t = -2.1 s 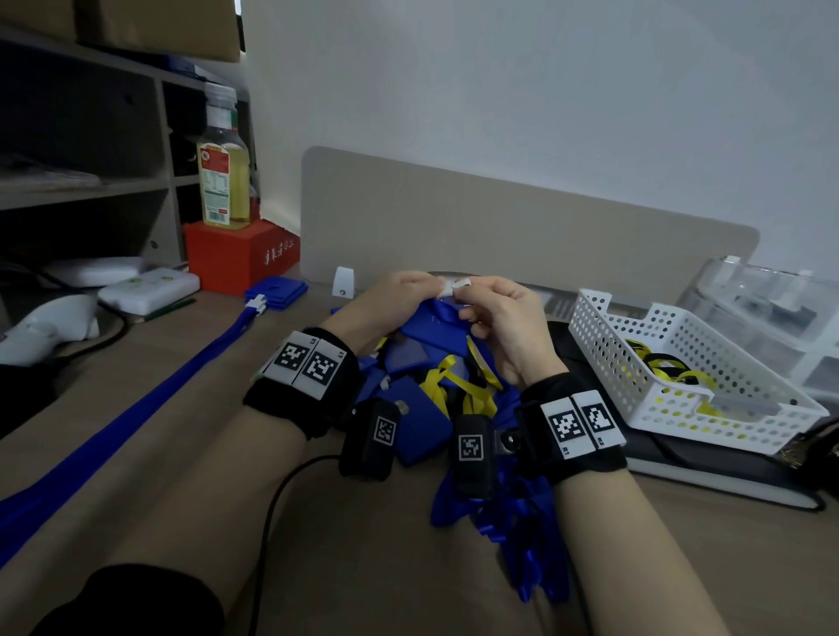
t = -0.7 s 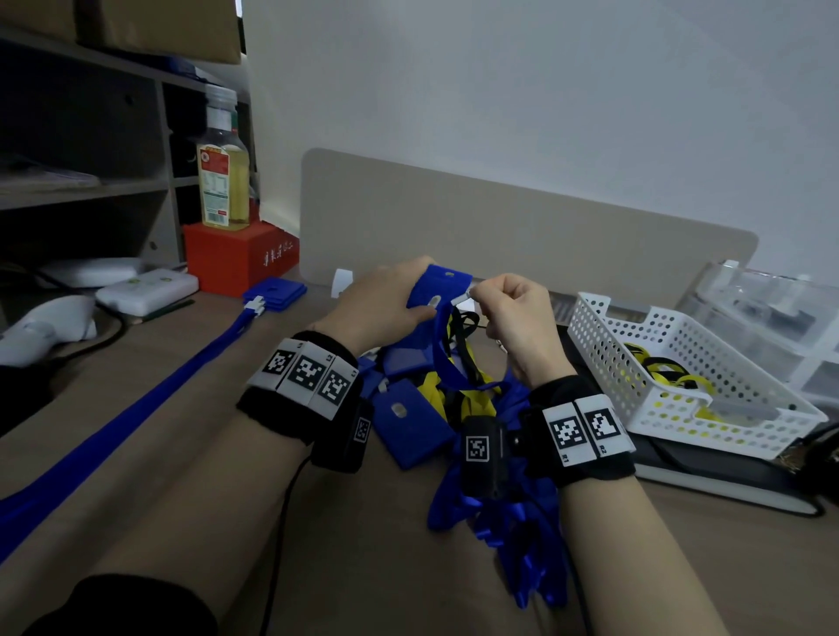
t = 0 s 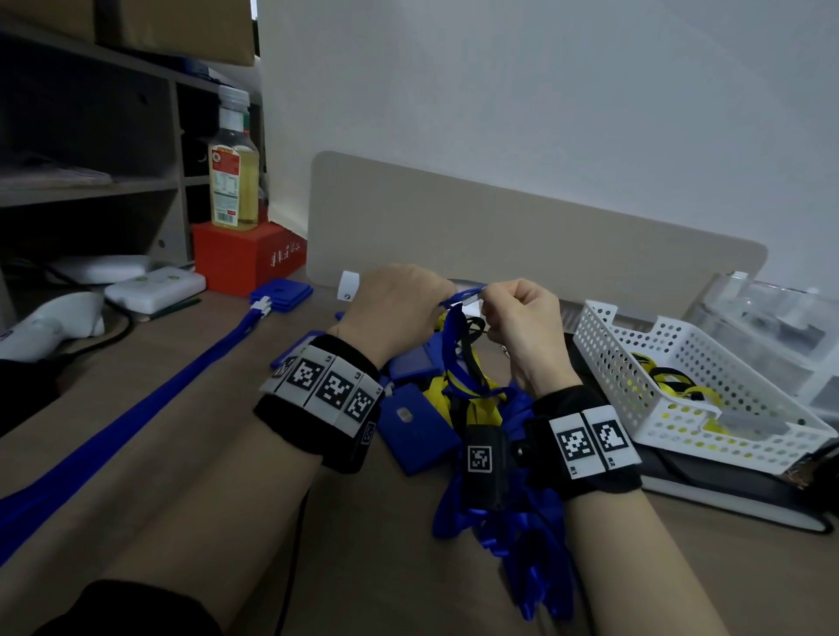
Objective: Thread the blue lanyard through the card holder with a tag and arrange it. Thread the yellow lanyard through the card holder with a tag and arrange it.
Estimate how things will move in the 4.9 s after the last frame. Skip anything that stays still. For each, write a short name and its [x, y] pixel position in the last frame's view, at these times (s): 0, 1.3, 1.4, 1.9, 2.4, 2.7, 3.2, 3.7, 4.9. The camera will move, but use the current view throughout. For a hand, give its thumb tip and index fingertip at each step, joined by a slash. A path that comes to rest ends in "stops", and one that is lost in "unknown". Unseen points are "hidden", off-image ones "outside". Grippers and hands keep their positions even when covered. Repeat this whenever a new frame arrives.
blue card holder with tag: [459, 296] [450, 298] [450, 299] [455, 304] [456, 310] [465, 304] [454, 316] [494, 265] [574, 279]
blue lanyard with white clip: [456, 354] [453, 357] [454, 358] [466, 362] [478, 362] [453, 361] [454, 383] [444, 364] [406, 293]
left hand: [444, 292]/[435, 303] [425, 286]/[426, 300] [425, 287]/[427, 301] [431, 291]/[428, 306] [445, 308]/[435, 319] [447, 309]/[438, 319] [448, 301]/[466, 305] [450, 264]/[469, 303] [391, 282]/[398, 300]
right hand: [484, 295]/[486, 302] [478, 296]/[487, 290] [478, 294]/[485, 292] [481, 294]/[482, 305] [484, 293]/[484, 297] [490, 298]/[488, 303] [467, 294]/[454, 317] [497, 282]/[491, 294] [558, 296]/[554, 300]

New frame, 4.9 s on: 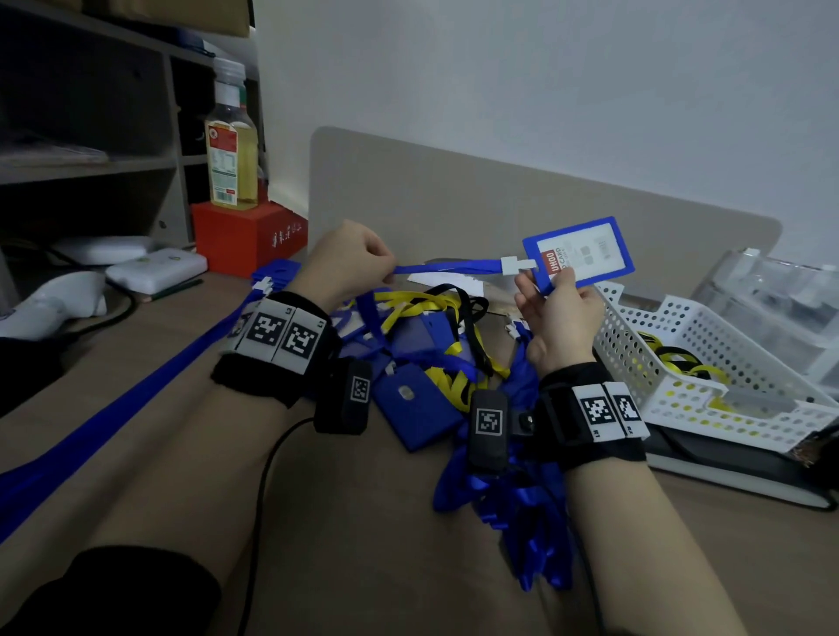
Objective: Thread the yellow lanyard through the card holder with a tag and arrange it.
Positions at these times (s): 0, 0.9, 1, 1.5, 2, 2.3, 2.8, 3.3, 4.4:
blue card holder with tag: [578, 254] [546, 241] [543, 247] [507, 260] [379, 222] [303, 242] [286, 255] [268, 266] hidden
blue lanyard with white clip: [406, 270] [419, 321] [404, 331] [372, 333] [244, 310] [239, 377] [220, 266] [219, 280] [88, 391]
left hand: [391, 259]/[398, 277] [468, 271]/[468, 304] [469, 268]/[467, 301] [451, 257]/[453, 290] [314, 228]/[323, 260] [239, 259]/[245, 286] [198, 247]/[206, 270] [198, 265]/[205, 287] [15, 382]/outside
right hand: [562, 273]/[557, 276] [532, 254]/[518, 251] [531, 260]/[519, 257] [507, 276]/[506, 283] [384, 234]/[388, 244] [308, 254]/[311, 262] [288, 263]/[296, 272] [278, 259]/[279, 266] [257, 286]/[259, 285]

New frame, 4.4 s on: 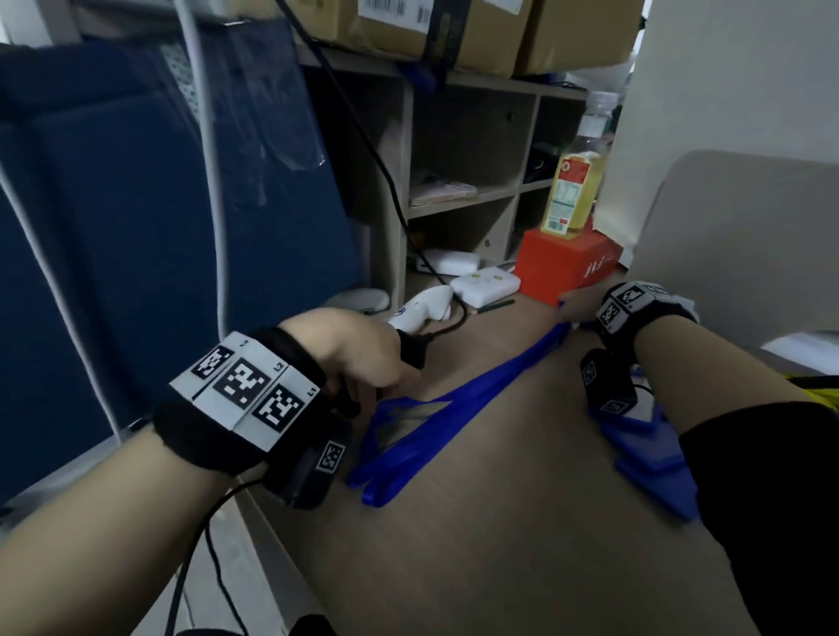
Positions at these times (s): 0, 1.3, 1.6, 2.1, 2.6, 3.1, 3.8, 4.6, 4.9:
blue lanyard with white clip: [452, 397] hidden hidden [484, 394] stops
blue card holder with tag: [628, 389] [628, 389] [646, 412] [706, 422] outside outside outside outside outside
left hand: [416, 376]/[390, 400] [646, 388]/[612, 382] [682, 408]/[637, 381] [687, 423]/[679, 386] outside outside outside outside outside
right hand: [565, 317]/[564, 314] [644, 395]/[611, 372] [668, 400]/[656, 388] [734, 397]/[746, 409] outside outside outside outside outside

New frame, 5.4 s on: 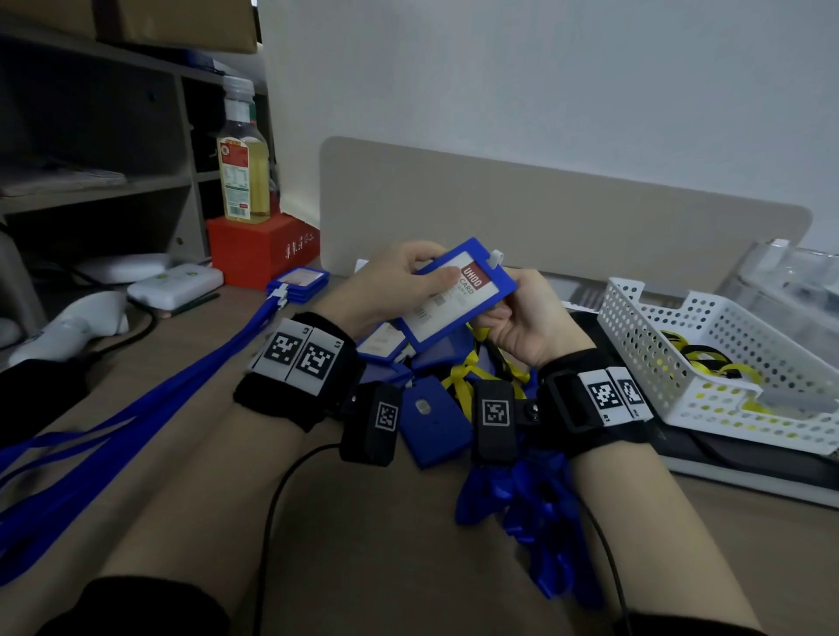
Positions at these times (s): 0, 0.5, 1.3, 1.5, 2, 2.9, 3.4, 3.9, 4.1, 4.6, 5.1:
blue card holder with tag: [452, 295] [415, 312] [461, 259] [439, 232] [433, 220] [478, 268] [559, 302] [525, 293] [507, 295] [482, 293] [476, 296]
yellow lanyard with white clip: [482, 344] [472, 337] [509, 279] [480, 284] [421, 319] [599, 305] [702, 349] [719, 361] [726, 365] stops
left hand: [460, 266]/[467, 262] [437, 284]/[439, 278] [451, 233]/[468, 243] [430, 210]/[450, 222] [423, 206]/[442, 212] [470, 246]/[483, 250] [553, 276]/[562, 281] [522, 276]/[529, 280] [501, 279]/[510, 278] [477, 277]/[486, 278] [471, 281]/[474, 269]
right hand: [479, 282]/[472, 274] [470, 293]/[474, 298] [579, 261]/[584, 238] [565, 248]/[549, 250] [405, 342]/[390, 329] [587, 275]/[584, 280] [705, 311]/[707, 318] [623, 271]/[621, 269] [570, 287]/[567, 286] [529, 328]/[532, 320] [550, 296]/[548, 303]

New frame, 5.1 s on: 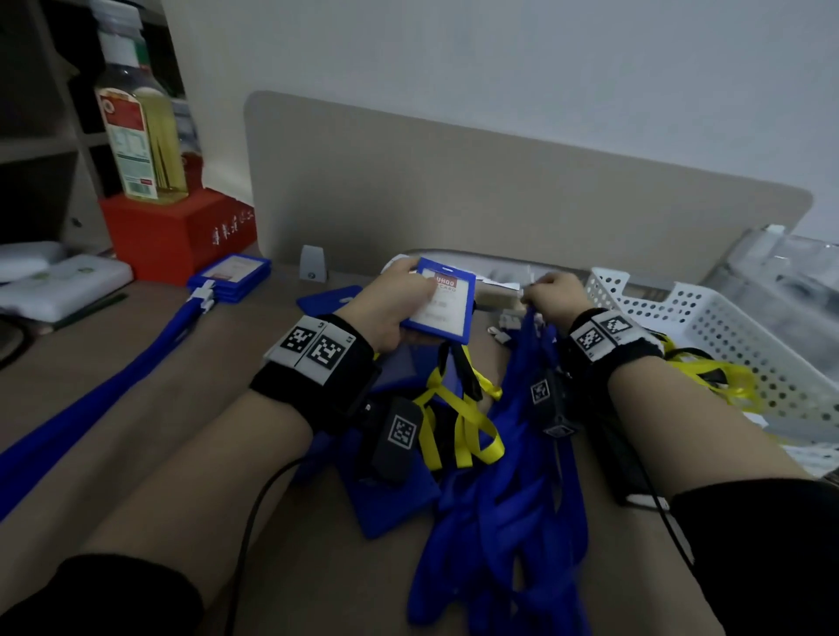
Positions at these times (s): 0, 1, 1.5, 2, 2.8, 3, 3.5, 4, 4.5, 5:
blue card holder with tag: [440, 300] [437, 350] [438, 349] [432, 334] [419, 337] [420, 336] [435, 296] [442, 301] [458, 306] [456, 325]
blue lanyard with white clip: [557, 420] [480, 408] [479, 423] [478, 415] [463, 411] [465, 410] [459, 429] [458, 429] [460, 425] [461, 416]
left hand: [434, 284]/[438, 266] [462, 296]/[468, 304] [464, 302]/[467, 319] [460, 295]/[453, 312] [442, 281]/[444, 314] [439, 280]/[430, 311] [433, 299]/[412, 316] [444, 315]/[421, 323] [460, 311]/[445, 324] [457, 325]/[480, 279]
right hand: [526, 292]/[524, 300] [474, 298]/[464, 314] [476, 317]/[468, 337] [473, 310]/[468, 327] [459, 301]/[437, 319] [460, 307]/[448, 316] [440, 309]/[439, 330] [452, 321]/[453, 340] [463, 330]/[472, 344] [494, 313]/[499, 322]

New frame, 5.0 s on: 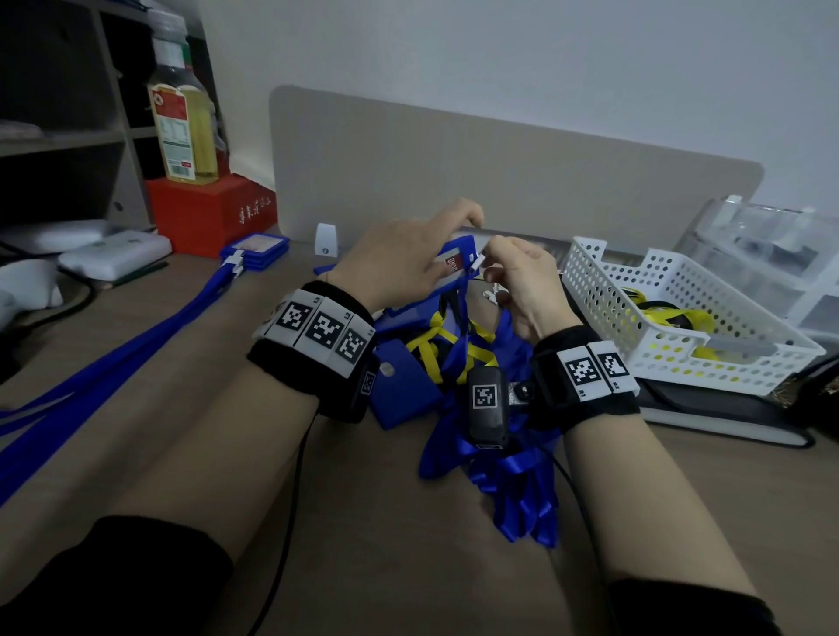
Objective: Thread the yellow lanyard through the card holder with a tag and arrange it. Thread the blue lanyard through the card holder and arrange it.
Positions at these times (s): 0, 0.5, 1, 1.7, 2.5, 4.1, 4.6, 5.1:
blue card holder with tag: [454, 261] [458, 260] [449, 256] [470, 221] [555, 255] hidden [288, 264] hidden
blue lanyard with white clip: [459, 338] [457, 339] [458, 337] [451, 331] [389, 283] [176, 293] [219, 324] [176, 339]
left hand: [454, 260]/[472, 222] [448, 252]/[453, 247] [446, 236]/[452, 236] [432, 211]/[420, 190] [436, 176]/[435, 213] [138, 303]/[143, 334] [164, 306]/[164, 331] [109, 337]/[112, 367]
right hand: [484, 253]/[488, 256] [479, 255]/[484, 262] [467, 249]/[465, 250] [480, 233]/[473, 246] [538, 259]/[523, 264] unknown

